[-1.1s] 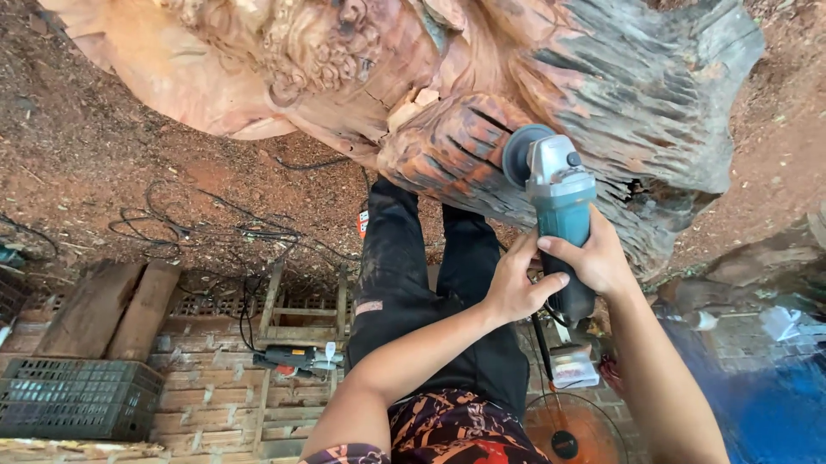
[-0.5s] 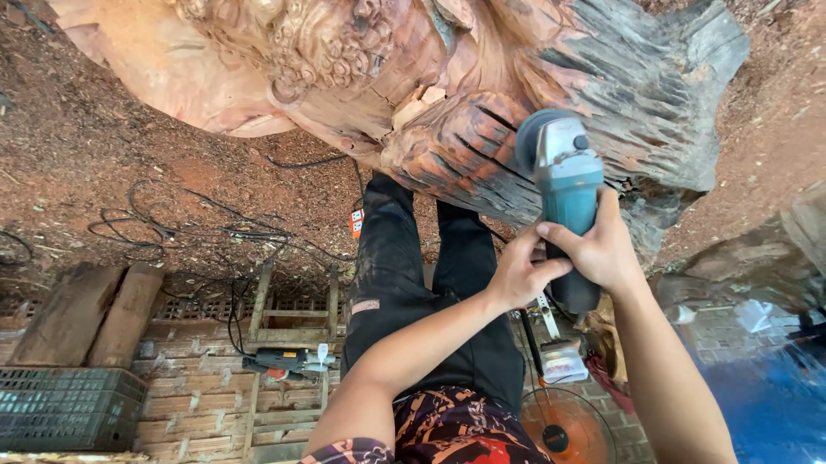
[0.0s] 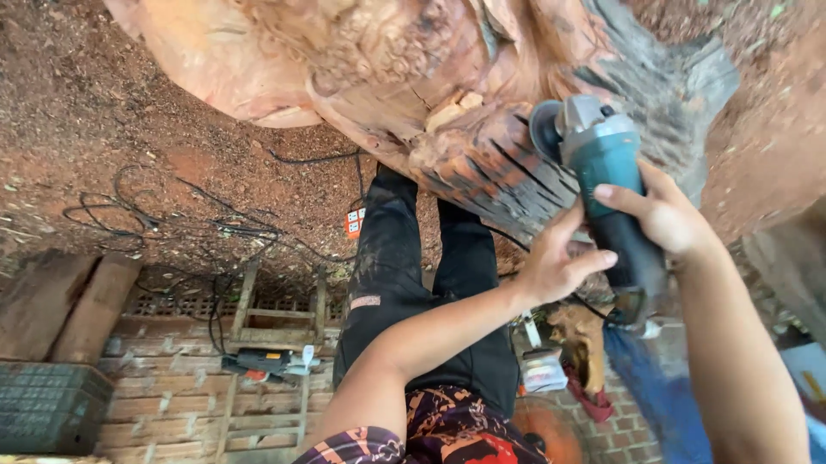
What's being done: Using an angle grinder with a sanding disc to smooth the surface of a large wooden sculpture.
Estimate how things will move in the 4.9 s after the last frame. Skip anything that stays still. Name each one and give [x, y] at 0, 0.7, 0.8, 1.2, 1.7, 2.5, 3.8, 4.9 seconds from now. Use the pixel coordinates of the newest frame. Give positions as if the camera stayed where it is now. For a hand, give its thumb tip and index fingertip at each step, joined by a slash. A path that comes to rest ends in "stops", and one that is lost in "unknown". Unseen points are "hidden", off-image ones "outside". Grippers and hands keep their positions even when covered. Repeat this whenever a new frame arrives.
teal angle grinder with sanding disc: [609, 187] [571, 204] [539, 200] [495, 162] [480, 173] [449, 174] [384, 172] [430, 158]
left hand: [610, 251]/[603, 190] [553, 260]/[565, 222] [520, 232]/[537, 233] [483, 205]/[486, 195] [488, 231]/[460, 175] [451, 229]/[432, 194] [375, 222]/[374, 185] [441, 217]/[432, 157]
right hand: [597, 192]/[599, 173] [567, 214]/[571, 194] [529, 217]/[546, 189] [485, 164]/[496, 142] [466, 189]/[472, 172] [425, 199]/[437, 179] [350, 199]/[402, 192] [446, 205]/[475, 152]

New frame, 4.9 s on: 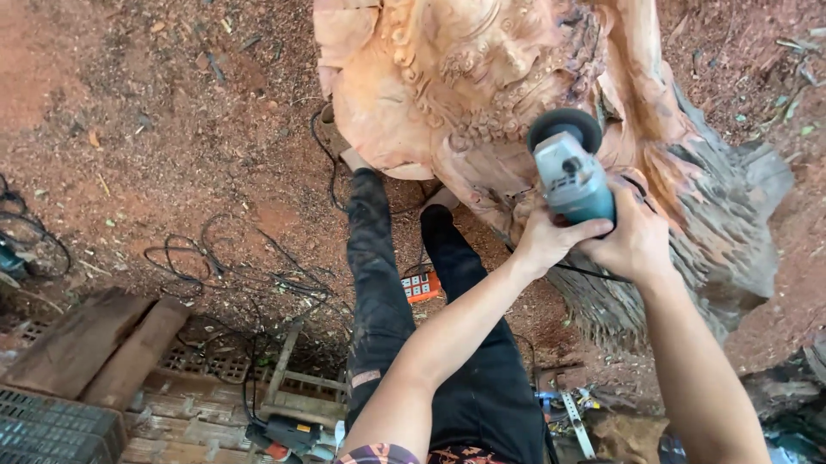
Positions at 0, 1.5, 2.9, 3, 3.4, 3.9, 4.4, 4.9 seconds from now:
teal angle grinder with sanding disc: [578, 189] [474, 188] [462, 222] [469, 215] [458, 200] [508, 208] [656, 135] [720, 88]
left hand: [622, 221]/[585, 187] [492, 216]/[478, 197] [454, 246]/[450, 200] [458, 249]/[459, 198] [426, 224]/[449, 180] [502, 242]/[497, 217] [656, 141]/[633, 153] [708, 117]/[708, 107]
right hand: [579, 238]/[608, 193] [462, 216]/[495, 188] [439, 231]/[439, 207] [444, 230]/[442, 205] [436, 211]/[431, 180] [476, 237]/[513, 223] [638, 144]/[657, 147] [696, 103]/[701, 103]

